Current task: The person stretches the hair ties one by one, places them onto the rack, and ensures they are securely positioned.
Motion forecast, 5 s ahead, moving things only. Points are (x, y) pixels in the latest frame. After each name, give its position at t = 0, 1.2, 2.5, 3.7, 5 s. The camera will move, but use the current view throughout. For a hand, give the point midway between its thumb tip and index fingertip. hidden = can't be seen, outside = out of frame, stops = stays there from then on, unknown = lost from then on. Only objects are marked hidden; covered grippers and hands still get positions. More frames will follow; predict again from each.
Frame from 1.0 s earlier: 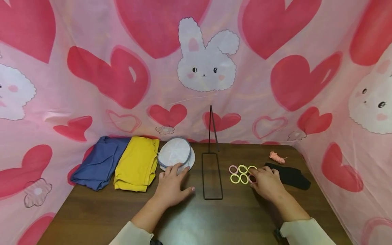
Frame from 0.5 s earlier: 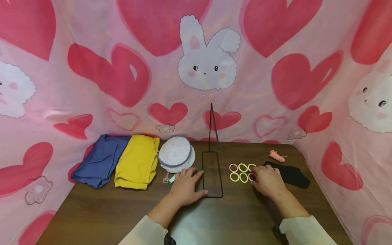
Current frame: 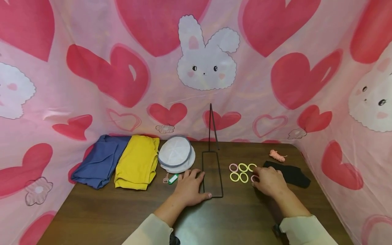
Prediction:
pink hair tie: (254, 178) (239, 165) (220, 148) (217, 123) (214, 109)
right hand: (254, 181) (238, 167) (221, 150) (218, 124) (218, 108)

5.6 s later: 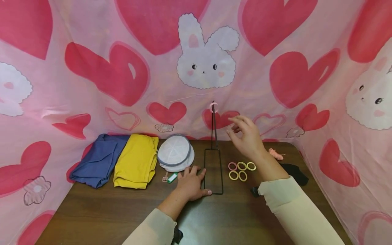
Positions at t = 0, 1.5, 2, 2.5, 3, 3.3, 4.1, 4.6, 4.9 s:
yellow hair tie: (251, 166) (251, 166) (251, 166) (252, 161) (244, 154) (238, 153) (230, 147) (222, 147) (222, 146)
right hand: (228, 126) (252, 163) (251, 166) (253, 160) (246, 155) (238, 155) (229, 149) (223, 149) (222, 146)

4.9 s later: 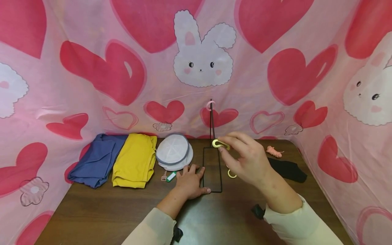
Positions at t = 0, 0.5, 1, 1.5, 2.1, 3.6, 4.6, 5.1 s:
yellow hair tie: (220, 144) (219, 144) (219, 138) (218, 126) (216, 112) (211, 108) stops
right hand: (220, 145) (218, 145) (218, 139) (217, 126) (216, 112) (230, 144) (241, 162) (240, 163)

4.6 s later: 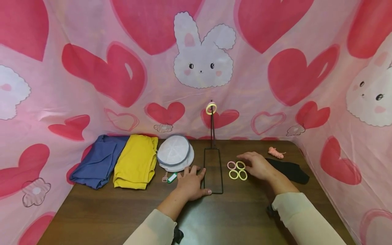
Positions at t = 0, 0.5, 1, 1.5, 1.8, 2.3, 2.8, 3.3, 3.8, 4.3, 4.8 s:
yellow hair tie: (241, 165) (240, 165) (241, 163) (238, 158) (233, 156) (228, 152) (223, 147) (220, 145) (219, 135) (217, 123) (216, 113)
right hand: (242, 163) (241, 164) (241, 162) (237, 159) (233, 157) (228, 153) (222, 149) (219, 146) (218, 136) (216, 123) (215, 114)

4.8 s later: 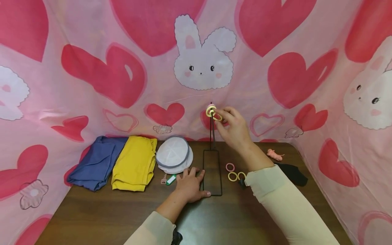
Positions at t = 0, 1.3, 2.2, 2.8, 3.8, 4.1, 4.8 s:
pink hair tie: (230, 167) (230, 167) (230, 167) (230, 167) (231, 165) (230, 164) (226, 157)
right hand: (215, 116) (227, 139) (234, 162) (232, 164) (232, 164) (231, 163) (227, 157)

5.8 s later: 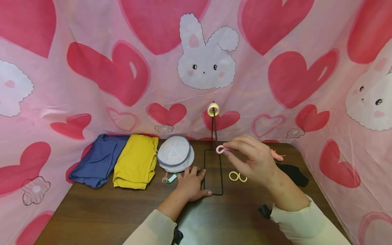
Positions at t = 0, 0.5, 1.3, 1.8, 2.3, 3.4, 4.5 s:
pink hair tie: (222, 149) (220, 144) (217, 125) (215, 114) (213, 110) stops
right hand: (224, 151) (222, 147) (219, 127) (217, 116) (220, 117) (232, 159) (235, 177)

